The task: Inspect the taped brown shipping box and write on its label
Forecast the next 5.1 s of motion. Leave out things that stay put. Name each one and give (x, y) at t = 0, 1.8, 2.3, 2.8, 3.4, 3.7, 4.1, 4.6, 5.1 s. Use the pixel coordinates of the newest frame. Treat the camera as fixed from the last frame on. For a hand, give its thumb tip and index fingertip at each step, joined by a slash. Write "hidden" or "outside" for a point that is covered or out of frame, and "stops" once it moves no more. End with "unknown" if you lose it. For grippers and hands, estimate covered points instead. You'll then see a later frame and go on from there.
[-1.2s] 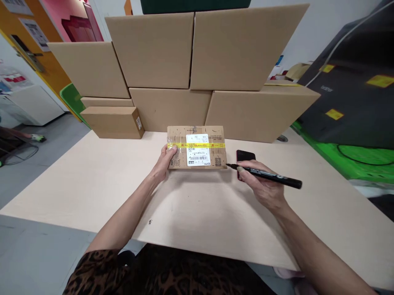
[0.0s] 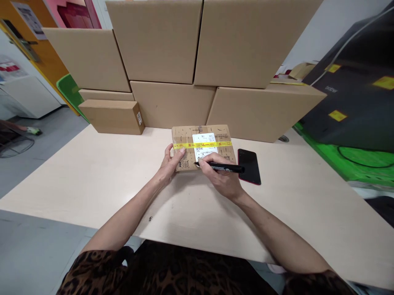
black marker pen: (220, 166) (210, 198) (212, 196) stops
black smartphone with red case: (249, 166) (249, 166) (248, 164) (238, 166) (210, 174) (204, 173) (205, 165) (203, 168) (216, 171)
left hand: (186, 147)/(174, 142) (189, 143)/(189, 147) (184, 143)/(171, 141) (177, 142)/(164, 137) (203, 182)/(203, 169) (196, 183)/(195, 177) (199, 176)/(196, 173) (198, 178)/(199, 168) (206, 179)/(208, 169)
right hand: (200, 162)/(205, 171) (215, 196)/(222, 201) (235, 167)/(256, 156) unknown

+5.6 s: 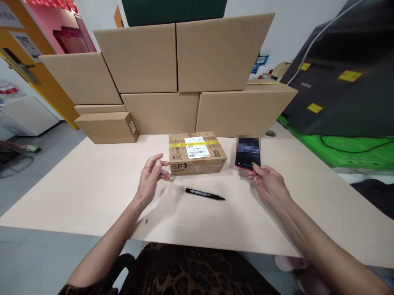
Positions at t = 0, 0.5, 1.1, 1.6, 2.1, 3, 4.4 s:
black marker pen: (205, 194) (205, 194) (205, 194) (205, 194) (223, 187) hidden hidden
black smartphone with red case: (248, 154) (243, 155) (237, 156) (236, 150) stops
left hand: (162, 160)/(162, 156) (161, 157)/(159, 156) (163, 155)/(164, 154) (166, 149)/(167, 153) (167, 143)/(168, 150) (179, 145)/(176, 143) (158, 141)/(167, 140)

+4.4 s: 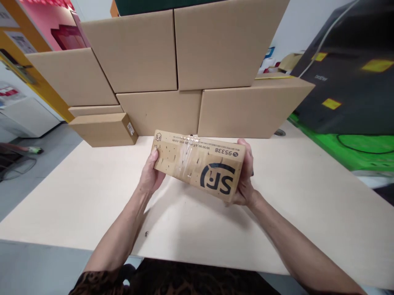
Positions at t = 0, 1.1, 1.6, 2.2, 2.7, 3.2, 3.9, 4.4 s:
brown shipping box with yellow tape: (198, 165) (199, 158) (178, 146) (200, 175) (196, 169) (200, 147) (230, 148) (193, 154)
left hand: (156, 147)/(166, 145) (141, 148)/(157, 142) (152, 171)/(156, 144) (191, 202)/(185, 180) (191, 203)/(187, 184) unknown
right hand: (219, 189)/(238, 143) (221, 190)/(243, 160) unknown

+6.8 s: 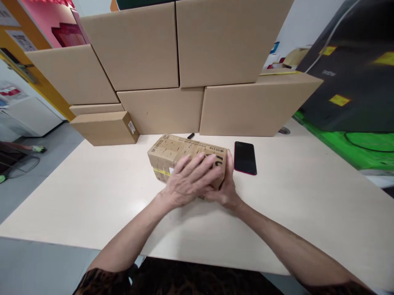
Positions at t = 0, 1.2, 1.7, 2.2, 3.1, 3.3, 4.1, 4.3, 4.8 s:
brown shipping box with yellow tape: (187, 161) (208, 156) (204, 166) (202, 162) (211, 164) (210, 163) (217, 149) (218, 151) (201, 152)
left hand: (207, 188)/(220, 170) (171, 158)/(173, 143) (167, 145)/(178, 152) (200, 178)/(197, 141) (191, 163)/(182, 135) (179, 150)/(180, 136) (200, 184)/(168, 136) (202, 186)/(170, 138) (174, 154)/(173, 140)
right hand: (200, 189)/(224, 149) (247, 145)/(220, 146) (215, 184)/(242, 144) (206, 192)/(242, 148) (227, 160)/(235, 137) (230, 156)/(234, 140) (236, 159)/(252, 136) (241, 162)/(258, 133) (235, 159)/(230, 135)

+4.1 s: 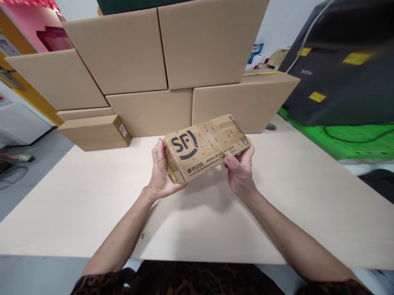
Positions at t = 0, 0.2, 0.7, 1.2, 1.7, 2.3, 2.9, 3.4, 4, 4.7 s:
brown shipping box with yellow tape: (206, 148) (207, 150) (191, 152) (197, 146) (196, 159) (200, 154) (194, 166) (183, 169) (192, 165) (211, 156)
left hand: (193, 183)/(158, 138) (194, 185)/(160, 140) (165, 155)/(164, 142) (162, 147)/(175, 146) (152, 146)/(165, 143) (172, 172)/(151, 135) (183, 169)/(181, 146) (222, 213)/(247, 198) (170, 162)/(170, 139) (176, 168)/(167, 133)
right hand: (223, 157)/(239, 134) (228, 159)/(244, 131) (223, 157)/(219, 134) (224, 176)/(228, 130) (236, 164)/(230, 135) (229, 155)/(234, 130) (203, 182)/(227, 134) (202, 202)/(220, 152) (201, 189)/(225, 139) (236, 148)/(231, 140)

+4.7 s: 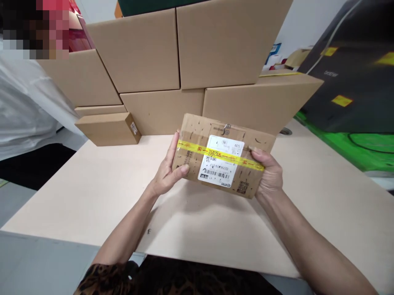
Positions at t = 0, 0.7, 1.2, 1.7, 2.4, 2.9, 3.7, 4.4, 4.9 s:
brown shipping box with yellow tape: (222, 157) (210, 153) (205, 164) (217, 149) (214, 152) (204, 152) (198, 155) (199, 157) (205, 157)
left hand: (185, 166)/(177, 132) (178, 155)/(170, 133) (166, 139)/(173, 138) (167, 149)/(168, 129) (187, 161)/(173, 133) (183, 151)/(173, 134) (208, 192)/(193, 162) (169, 158)/(175, 138) (154, 145)/(168, 129)
right hand: (249, 150)/(243, 142) (255, 145)/(232, 135) (222, 193)/(241, 148) unknown

